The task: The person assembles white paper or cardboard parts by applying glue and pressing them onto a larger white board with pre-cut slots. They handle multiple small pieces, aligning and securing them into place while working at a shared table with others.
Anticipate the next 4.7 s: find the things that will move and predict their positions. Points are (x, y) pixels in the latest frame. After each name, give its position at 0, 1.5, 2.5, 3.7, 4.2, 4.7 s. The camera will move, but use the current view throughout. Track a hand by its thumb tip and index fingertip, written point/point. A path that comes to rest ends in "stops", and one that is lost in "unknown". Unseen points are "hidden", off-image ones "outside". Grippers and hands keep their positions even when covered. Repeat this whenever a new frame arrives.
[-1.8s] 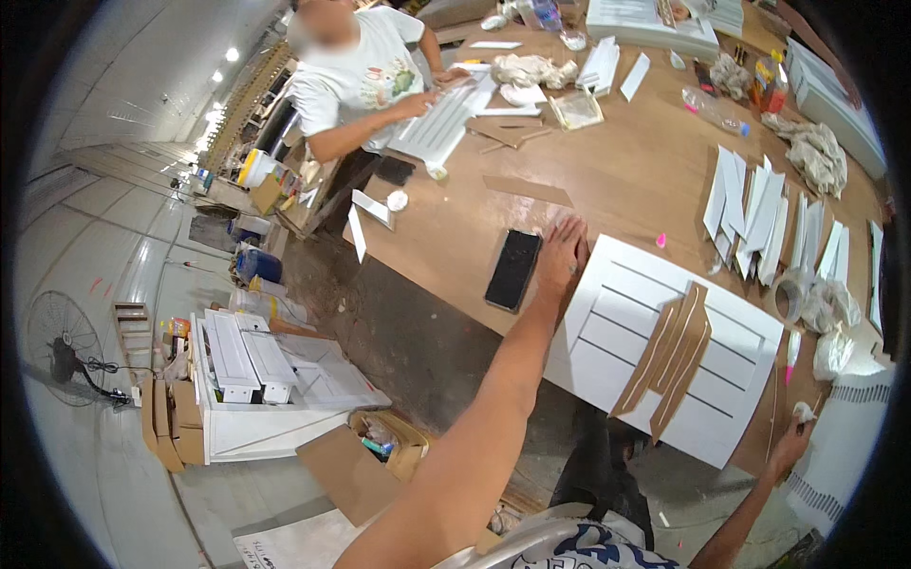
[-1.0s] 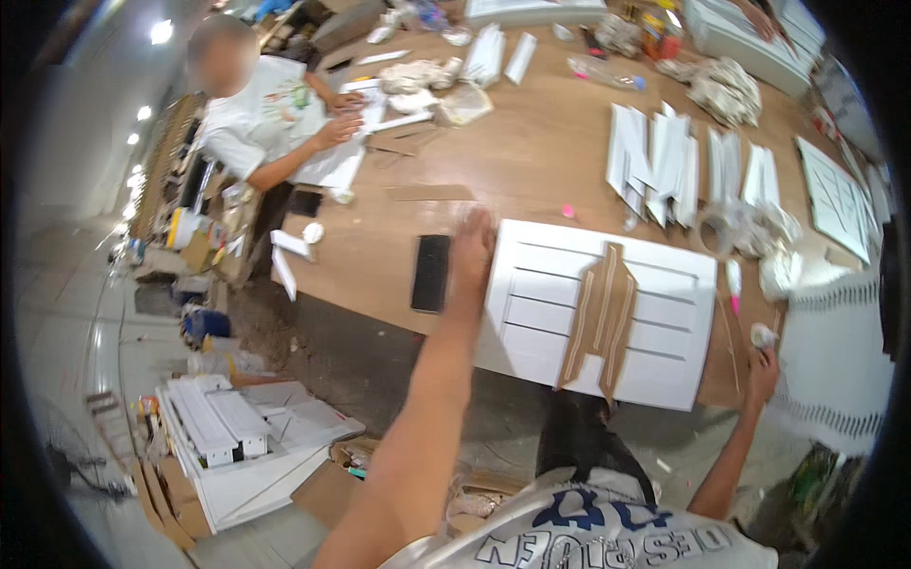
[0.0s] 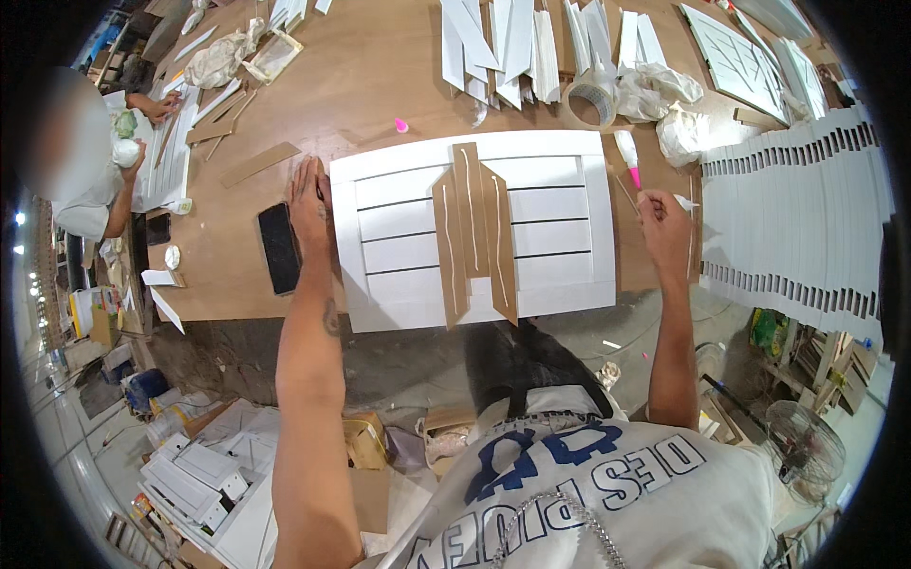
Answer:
left hand: (322, 178)/(314, 156) (323, 175)/(315, 155) (357, 205)/(364, 203) (375, 273)/(364, 252) (347, 283)/(339, 273) (346, 388)/(339, 380)
right hand: (642, 197)/(644, 196) (598, 250)/(613, 231) (615, 220)/(627, 210) (598, 258)/(616, 246) (613, 194)/(618, 200) (591, 84)/(601, 87)

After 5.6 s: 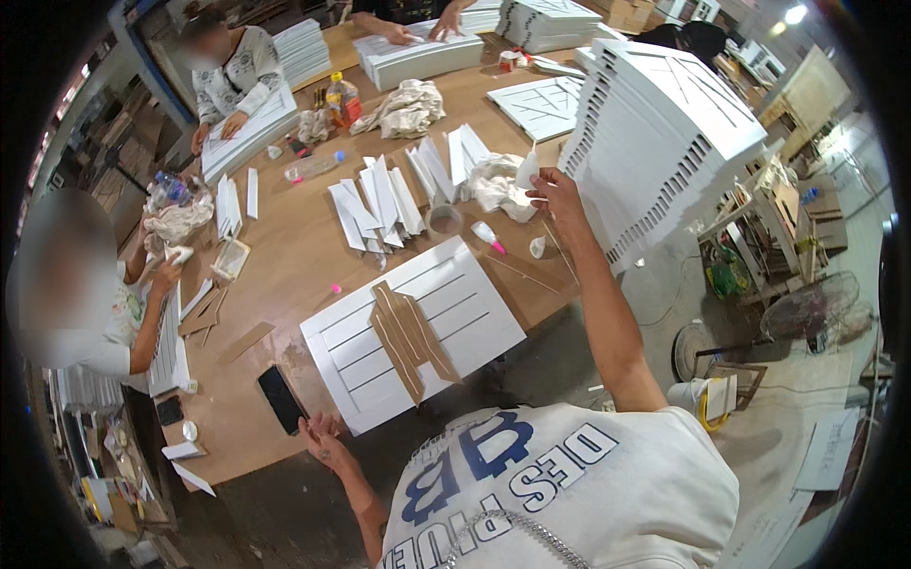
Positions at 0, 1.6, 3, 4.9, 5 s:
translucent white glue bottle: (528, 171) (821, 83) (416, 378) (368, 394) (366, 395)
left hand: (310, 423)/(303, 417) (262, 234)/(263, 186) (288, 304)/(283, 303) unknown

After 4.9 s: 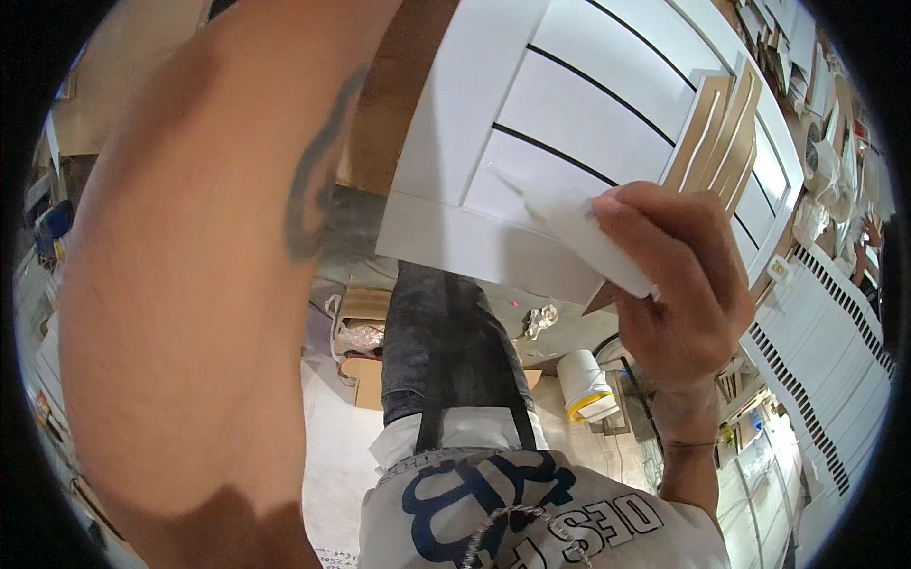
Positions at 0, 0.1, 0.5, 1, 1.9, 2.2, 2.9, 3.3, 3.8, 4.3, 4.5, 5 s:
translucent white glue bottle: (581, 230) (578, 237) (619, 234) (766, 295) (742, 264) (761, 278) stops
angled white strip with brown back: (695, 139) (695, 139) (695, 139) (695, 139) (695, 139) (695, 139) (682, 152) (705, 206) (799, 70) (656, 244) (652, 180) (600, 165)
angled white strip with brown back: (726, 128) (726, 128) (726, 128) (726, 128) (726, 128) (726, 128) (710, 146) (724, 185) (773, 178) stops
angled white strip with brown back: (740, 168) (740, 168) (740, 168) (740, 168) (740, 168) (740, 168) (723, 228) (738, 244) (783, 281) stops
right hand: (594, 259)/(599, 210) (587, 260)/(592, 212) (590, 259)/(603, 216) (730, 299)/(726, 265) (726, 256)/(732, 260) (722, 299)/(730, 302) (603, 219)/(652, 213) (634, 249)/(691, 233) (709, 277)/(779, 207) (690, 267)/(699, 221) (688, 225)/(697, 180) (644, 192)/(632, 162)

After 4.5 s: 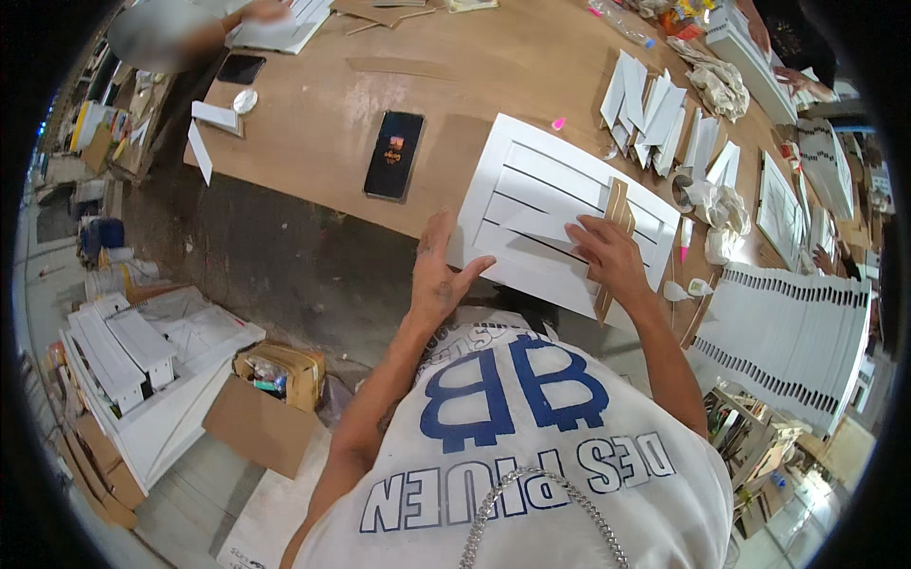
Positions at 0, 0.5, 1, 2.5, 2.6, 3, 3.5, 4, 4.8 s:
angled white strip with brown back: (544, 230) (525, 230) (525, 224) (522, 212) (524, 211) (523, 207) (527, 207) (538, 201) (536, 202)
left hand: (490, 260)/(450, 212) (499, 254)/(456, 210) (497, 246)/(454, 210) (495, 241)/(461, 214) (498, 239)/(463, 211) (500, 229)/(458, 207) (493, 222)/(463, 200) (494, 219)/(468, 207) (491, 222)/(461, 205)
right hand: (578, 252)/(571, 228) (557, 244)/(543, 229) (551, 236)/(538, 223) (546, 220)/(530, 212) (547, 220)/(531, 212) (548, 219)/(530, 210) (541, 222)/(527, 213) (543, 221)/(549, 196) (544, 221)/(548, 196)

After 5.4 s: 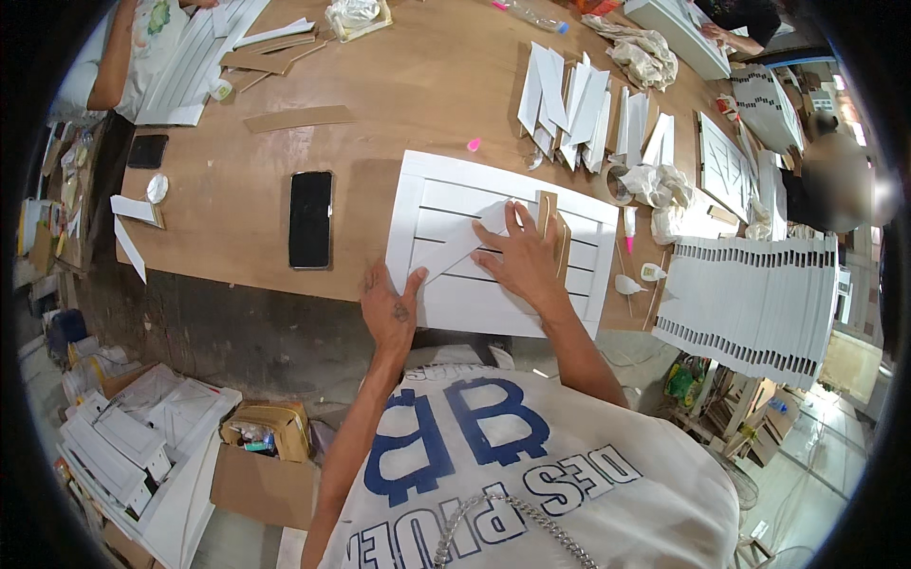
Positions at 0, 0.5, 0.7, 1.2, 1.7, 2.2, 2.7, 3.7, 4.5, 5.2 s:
angled white strip with brown back: (461, 242) (459, 241) (461, 240) (470, 231) (471, 226) (465, 225) (470, 225) (471, 235) (465, 223) (458, 218)
left hand: (424, 272)/(392, 259) (417, 268)/(385, 255) (411, 255)/(376, 228) (464, 258)/(450, 165) unknown
right hand: (474, 256)/(476, 225) (457, 257)/(479, 224) (460, 251)/(477, 224) (467, 247)/(472, 227) (461, 246)/(468, 229) (461, 246)/(476, 223) (488, 240)/(500, 207) (424, 314)/(420, 287) (577, 334)/(576, 346) (523, 258)/(558, 236)

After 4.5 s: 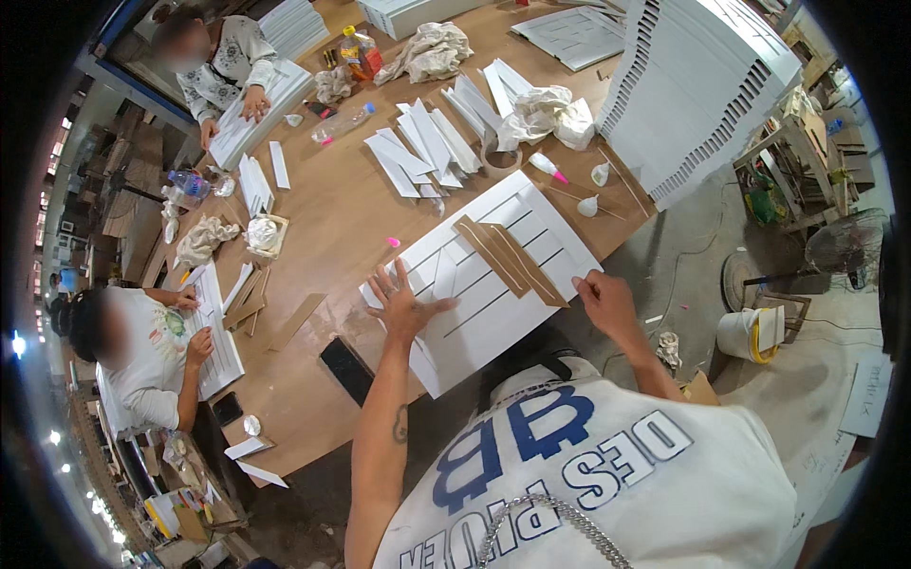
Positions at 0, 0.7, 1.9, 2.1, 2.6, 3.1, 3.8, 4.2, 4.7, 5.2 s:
angled white strip with brown back: (492, 256) (479, 238) (515, 240) stops
angled white strip with brown back: (528, 266) (505, 244) (549, 250) stops
left hand: (459, 308)/(395, 264) (450, 315)/(389, 268) stops
right hand: (575, 284)/(588, 291) (497, 272)/(499, 236) (610, 221)/(613, 220) (605, 216)/(607, 207) (622, 225)/(620, 216) (615, 237)/(615, 233) stops

